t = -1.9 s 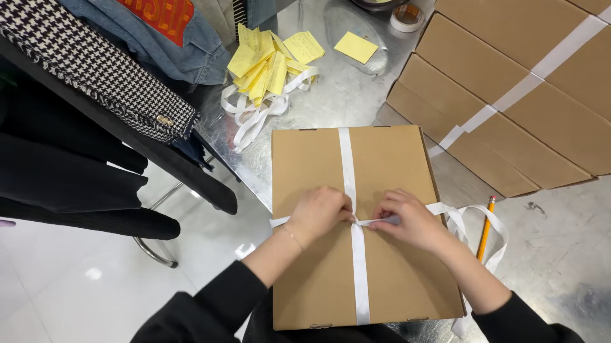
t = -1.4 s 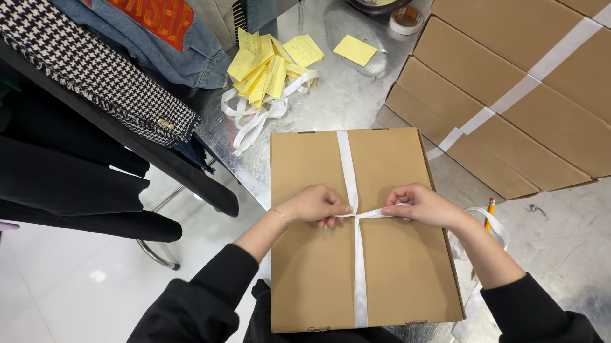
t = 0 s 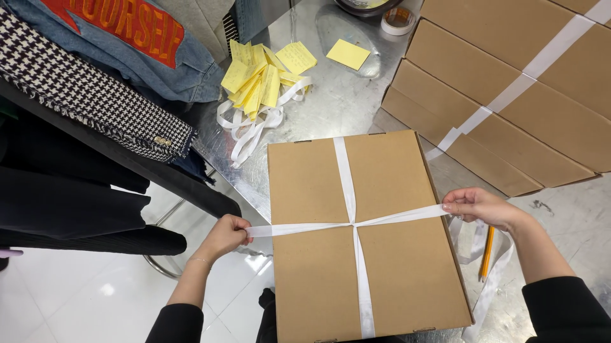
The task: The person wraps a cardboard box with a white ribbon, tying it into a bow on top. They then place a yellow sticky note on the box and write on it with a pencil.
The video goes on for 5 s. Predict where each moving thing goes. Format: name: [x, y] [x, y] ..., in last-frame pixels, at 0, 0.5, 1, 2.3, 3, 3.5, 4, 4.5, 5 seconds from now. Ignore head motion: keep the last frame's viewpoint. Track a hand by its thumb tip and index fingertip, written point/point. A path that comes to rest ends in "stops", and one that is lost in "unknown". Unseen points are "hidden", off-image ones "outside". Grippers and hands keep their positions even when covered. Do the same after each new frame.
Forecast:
flat brown cardboard box: [363, 233] [363, 233] [358, 234] [372, 218] [359, 213] [354, 198] [355, 206] [354, 212] [348, 212]
white ribbon: [354, 225] [360, 225] [357, 223] [366, 218] [363, 207] [351, 197] [352, 198] [351, 205] [350, 204]
left hand: [239, 239]/[250, 244] [262, 239]/[266, 243] [278, 243]/[283, 237] [270, 197]/[289, 198] [299, 298]/[275, 299] [269, 228]/[267, 222] [278, 257]/[265, 241] [235, 230]/[239, 224] [251, 186]/[247, 180]
right hand: [441, 208]/[444, 211] [441, 212]/[438, 214] [431, 225]/[429, 215] [477, 229]/[451, 215] [370, 110]/[367, 108] [404, 123]/[408, 134] [437, 153]/[428, 159] [493, 173]/[488, 172] [424, 277]/[420, 304]

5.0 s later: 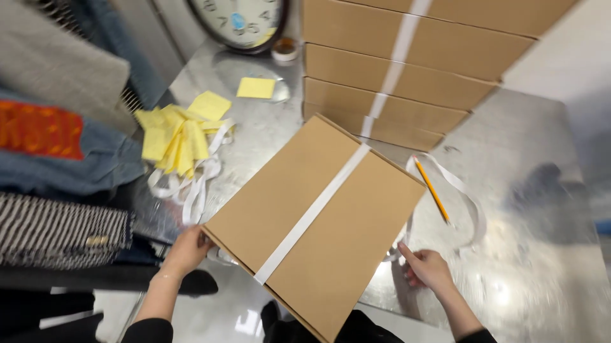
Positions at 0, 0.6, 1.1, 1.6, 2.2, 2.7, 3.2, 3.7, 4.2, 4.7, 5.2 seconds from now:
white ribbon: [313, 213] [323, 209] [319, 215] [321, 224] [320, 213] [312, 211] [315, 196] [317, 197] [313, 214] [320, 204] [326, 204]
left hand: [213, 242]/[208, 238] [215, 236]/[212, 237] [226, 177]/[229, 173] [236, 134]/[240, 127] [233, 144]/[234, 145] [268, 103]/[249, 117] [326, 116]/[333, 126] [217, 93]/[211, 90] [315, 211]/[319, 218] [302, 187]/[298, 187] [317, 200]/[314, 202]
right hand: [399, 243]/[406, 268] [401, 260]/[410, 266] [390, 252]/[390, 262] [404, 266]/[403, 272] [428, 260]/[421, 263] [422, 259]/[457, 259] [309, 210]/[299, 207] [388, 278]/[386, 291] [320, 223]/[323, 220] [364, 249]/[366, 245] [336, 214]/[339, 212]

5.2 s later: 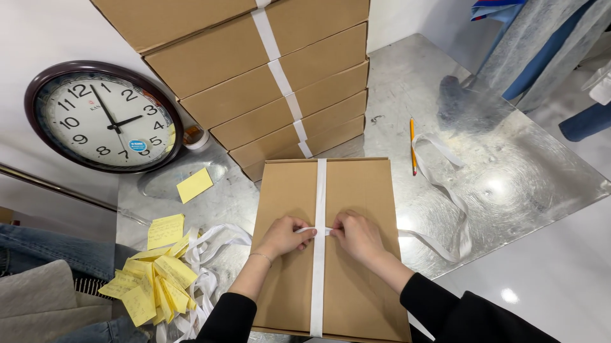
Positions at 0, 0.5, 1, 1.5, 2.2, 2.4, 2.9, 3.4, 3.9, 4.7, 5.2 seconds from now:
white ribbon: [321, 232] [319, 230] [316, 225] [318, 224] [319, 239] [319, 242] [319, 230] [319, 233] [318, 232] [314, 251] [313, 252]
left hand: [312, 235]/[311, 238] [286, 223]/[278, 229] [292, 230]/[291, 219] [275, 277]/[261, 262] [246, 226]/[265, 240] [253, 228]/[255, 225] [316, 248]/[302, 223] [370, 260]/[361, 232] [371, 260]/[362, 232] [274, 261]/[280, 269] [170, 328]/[183, 331]
right hand: [334, 233]/[336, 230] [497, 228]/[507, 232] [351, 237]/[349, 219] [429, 219]/[433, 218] [355, 248]/[367, 242] [353, 257]/[365, 251] [403, 235]/[412, 237] [471, 233]/[480, 231] [504, 191]/[498, 194] [301, 254]/[299, 244] [322, 242]/[327, 244]

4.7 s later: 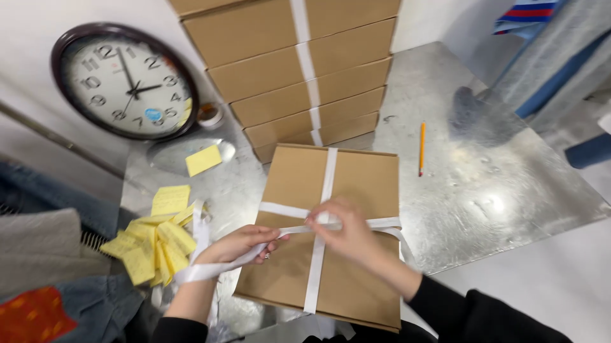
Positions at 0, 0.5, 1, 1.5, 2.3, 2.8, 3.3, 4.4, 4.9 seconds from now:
white ribbon: [320, 227] [317, 230] [310, 225] [321, 216] [320, 213] [319, 212] [317, 218] [320, 215] [323, 220]
left hand: [280, 232]/[284, 242] [176, 281]/[186, 287] [307, 218]/[306, 233] [302, 200]/[304, 203] [308, 201]/[311, 198] [311, 202]/[309, 203] [141, 233]/[140, 241] [291, 208]/[287, 205] [261, 228]/[262, 236]
right hand: [308, 226]/[308, 217] [327, 223]/[331, 225] [298, 237]/[293, 222] [364, 205]/[366, 211] [341, 206]/[347, 214] [326, 205]/[327, 212] [348, 190]/[350, 197] [398, 229]/[407, 233] [398, 217]/[402, 217]

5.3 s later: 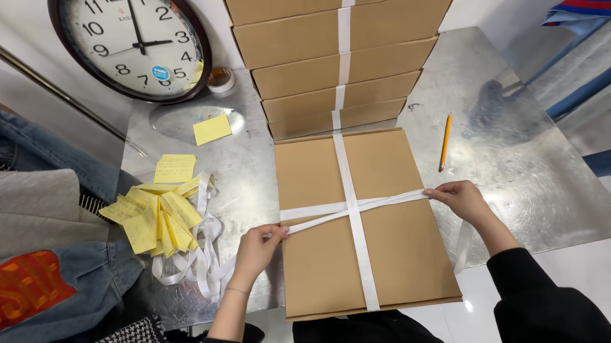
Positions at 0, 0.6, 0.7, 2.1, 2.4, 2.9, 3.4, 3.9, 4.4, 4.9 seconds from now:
white ribbon: [352, 207] [361, 216] [361, 216] [352, 208] [353, 208] [354, 206] [353, 211] [360, 208] stops
left hand: [287, 229]/[287, 236] [323, 150]/[324, 172] [322, 149]/[321, 172] [258, 208]/[263, 211] [243, 212]/[254, 209] [232, 180]/[245, 198] [242, 204]/[240, 221] [275, 176]/[271, 184] [341, 166]/[356, 183] [349, 153]/[363, 169]
right hand: [425, 194]/[429, 195] [402, 130]/[394, 146] [397, 131]/[391, 139] [438, 180]/[428, 188] [427, 177]/[421, 201] [419, 195]/[415, 216] [442, 198]/[438, 194] [421, 129]/[414, 132] [363, 206]/[364, 211] [364, 184]/[375, 187]

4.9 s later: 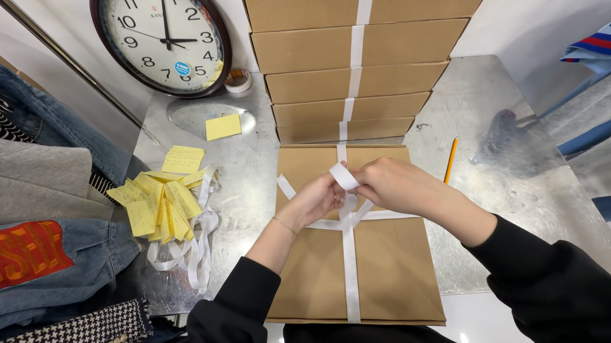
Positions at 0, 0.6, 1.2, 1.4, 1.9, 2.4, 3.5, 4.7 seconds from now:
left hand: [346, 161]/[359, 179] [248, 174]/[254, 180] [205, 206]/[210, 210] [204, 212]/[208, 212] [239, 213]/[240, 208] [256, 224]/[271, 211] [268, 221]/[269, 213] [302, 215]/[301, 219]
right hand: [356, 192]/[367, 197] [439, 181]/[431, 195] [457, 202]/[453, 217] [455, 212]/[456, 218] [447, 219]/[440, 216] [433, 212]/[417, 207] [442, 213]/[428, 206] [378, 227]/[376, 232]

